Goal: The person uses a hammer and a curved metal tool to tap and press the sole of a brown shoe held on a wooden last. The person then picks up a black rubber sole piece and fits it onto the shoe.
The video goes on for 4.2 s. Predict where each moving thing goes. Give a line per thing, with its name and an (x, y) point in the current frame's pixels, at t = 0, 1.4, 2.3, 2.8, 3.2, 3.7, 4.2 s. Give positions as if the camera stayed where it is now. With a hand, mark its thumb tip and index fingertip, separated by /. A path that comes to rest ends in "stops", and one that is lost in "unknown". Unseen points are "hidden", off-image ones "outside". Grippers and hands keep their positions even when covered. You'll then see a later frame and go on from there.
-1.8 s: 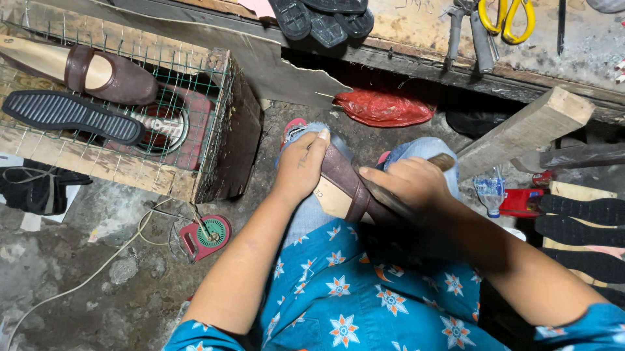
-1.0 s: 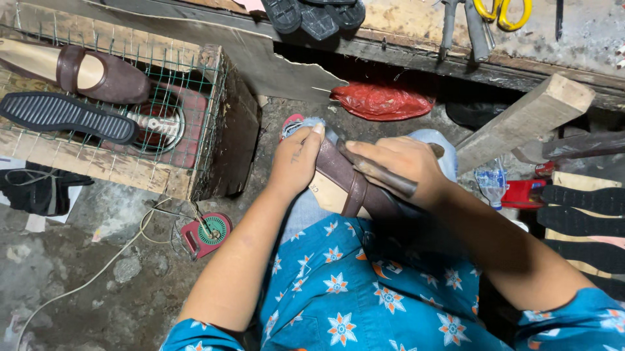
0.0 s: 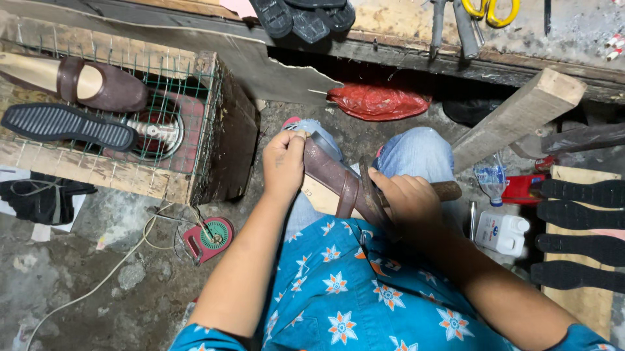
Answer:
brown shoe on a wooden last: (335, 182) (326, 177) (344, 174) (352, 176) (339, 116) (345, 112) (338, 110)
hammer with curved metal head: (377, 200) (441, 194) (443, 209) (472, 189) (456, 149) (427, 179) (423, 182)
left hand: (305, 135)/(309, 139) (340, 196)/(349, 138) (353, 188)/(373, 133) (352, 194)/(368, 142) (346, 149)/(357, 83) (353, 139)/(361, 75) (348, 141)/(351, 68)
right hand: (378, 205)/(374, 172) (395, 200)/(388, 161) (392, 193)/(379, 163) (407, 190)/(395, 161) (398, 157)/(394, 120) (388, 159)/(373, 130) (380, 171)/(371, 140)

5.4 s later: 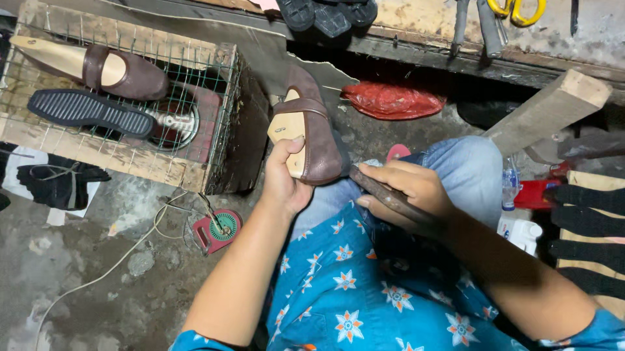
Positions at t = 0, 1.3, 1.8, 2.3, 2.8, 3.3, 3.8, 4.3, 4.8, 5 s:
brown shoe on a wooden last: (309, 127) (312, 130) (313, 130) (323, 136) (357, 163) (389, 159) (418, 160) (434, 157) (438, 152) (444, 150)
hammer with curved metal head: (394, 199) (391, 172) (385, 171) (397, 203) (406, 219) (424, 226) (398, 226) (394, 240) (428, 237) (427, 222)
left hand: (299, 143)/(310, 121) (298, 152)/(312, 133) (300, 157)/(317, 138) (300, 153)/(328, 136) (323, 167)/(324, 151) (353, 159)/(363, 148) (368, 153)/(374, 147) (367, 154)/(378, 149) (397, 152)/(409, 160) (399, 138)/(409, 153)
right hand: (363, 205)/(364, 164) (359, 186)/(352, 174) (352, 178)/(347, 160) (369, 207)/(368, 189) (376, 221)/(375, 199) (394, 228)/(392, 211) (375, 213)/(385, 211) (383, 230)/(395, 228) (405, 228)/(419, 226) (397, 219)/(407, 196)

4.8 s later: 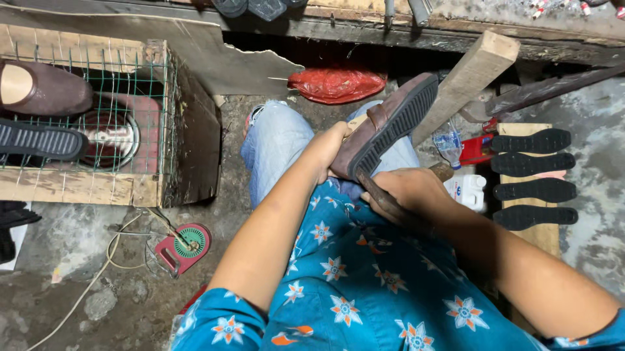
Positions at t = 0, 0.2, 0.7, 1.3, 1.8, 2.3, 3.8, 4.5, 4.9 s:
brown shoe on a wooden last: (385, 125) (390, 122) (368, 86) (356, 97) (354, 98) (353, 98) (351, 103) (351, 107) (302, 117)
hammer with curved metal head: (391, 204) (387, 190) (382, 165) (380, 174) (386, 150) (390, 159) (381, 151) (374, 149) (373, 175)
left hand: (348, 130)/(361, 137) (347, 117)/(359, 131) (334, 91)/(353, 103) (328, 106)/(347, 117) (325, 112)/(346, 126) (324, 113)/(341, 116) (326, 110)/(345, 123) (326, 107)/(346, 121) (280, 146)/(301, 130)
right hand: (369, 200)/(381, 195) (361, 193)/(365, 169) (362, 165)/(370, 152) (364, 167)/(369, 160) (363, 160)/(367, 161) (364, 163)/(384, 165) (357, 145)/(374, 148) (350, 142)/(360, 144) (336, 182)/(344, 177)

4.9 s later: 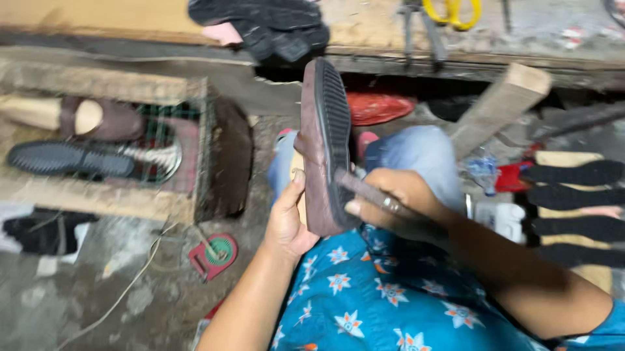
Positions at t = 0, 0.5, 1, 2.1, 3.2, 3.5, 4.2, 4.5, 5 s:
brown shoe on a wooden last: (323, 146) (282, 174) (288, 174) (282, 193) (288, 191) (290, 190) (290, 194) (295, 197) (306, 211)
hammer with curved metal head: (391, 205) (380, 212) (378, 218) (347, 171) (361, 173) (359, 170) (368, 184) (362, 191) (365, 177)
left hand: (301, 174)/(323, 158) (269, 170)/(279, 160) (276, 179)/(277, 162) (252, 151)/(241, 142) (264, 142)/(259, 141) (274, 145)/(260, 134) (257, 134)/(254, 136) (252, 129)/(261, 128) (273, 143)/(282, 143)
right hand: (354, 210)/(362, 205) (351, 217)/(367, 211) (348, 223)/(334, 197) (323, 188)/(336, 196) (343, 191)/(342, 187) (338, 185)/(343, 186) (346, 197)/(351, 195) (338, 200)/(342, 194) (362, 207)/(360, 189)

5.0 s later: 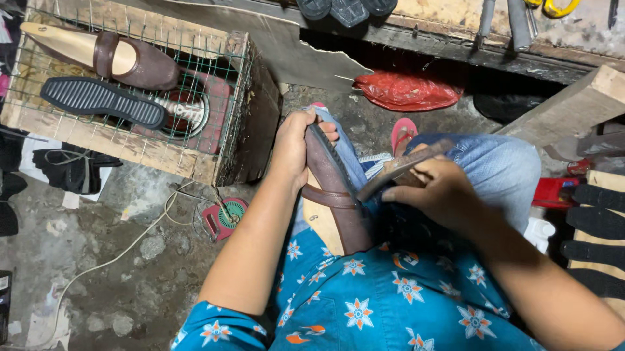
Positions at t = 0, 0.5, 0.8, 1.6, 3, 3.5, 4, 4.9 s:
brown shoe on a wooden last: (332, 193) (333, 193) (334, 191) (337, 192) (309, 126) (302, 124) (350, 148) (393, 172)
hammer with curved metal head: (403, 168) (399, 168) (393, 150) (362, 89) (365, 129) (382, 166) (425, 199) (527, 207)
left hand: (310, 116)/(319, 117) (312, 112)/(321, 117) (315, 112)/(323, 116) (306, 108)/(323, 118) (249, 21)/(294, 59) (247, 23)/(285, 59) (322, 88)/(352, 115) (393, 205)/(394, 146)
right hand: (394, 199)/(394, 179) (363, 182)/(368, 179) (357, 164)/(363, 160) (331, 115)/(331, 115) (336, 127)/(335, 79) (355, 166)/(358, 128) (390, 191)/(393, 148) (487, 215)/(498, 176)

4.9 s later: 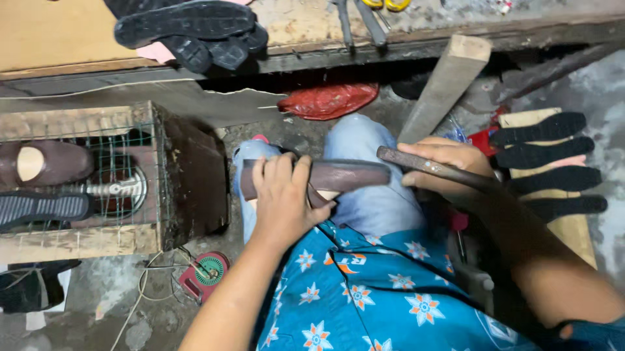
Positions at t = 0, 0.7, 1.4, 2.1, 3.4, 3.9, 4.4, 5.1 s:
brown shoe on a wooden last: (317, 178) (313, 180) (305, 183) (299, 188) (275, 201) (275, 202) (281, 205) (282, 214)
hammer with curved metal head: (435, 169) (390, 180) (358, 162) (308, 166) (310, 187) (323, 195) (326, 180) (324, 165)
left hand: (331, 207)/(307, 156) (333, 205)/(300, 156) (253, 156)/(261, 157) (248, 148)/(260, 165) (246, 152)/(263, 158) (247, 155)/(264, 159) (268, 176)/(267, 160) (247, 172)/(263, 167)
right hand: (407, 187)/(403, 151) (373, 187)/(353, 164) (346, 173)/(327, 160) (295, 169)/(276, 155) (291, 199)/(275, 174) (307, 206)/(289, 182) (307, 191)/(299, 167) (308, 194)/(300, 189)

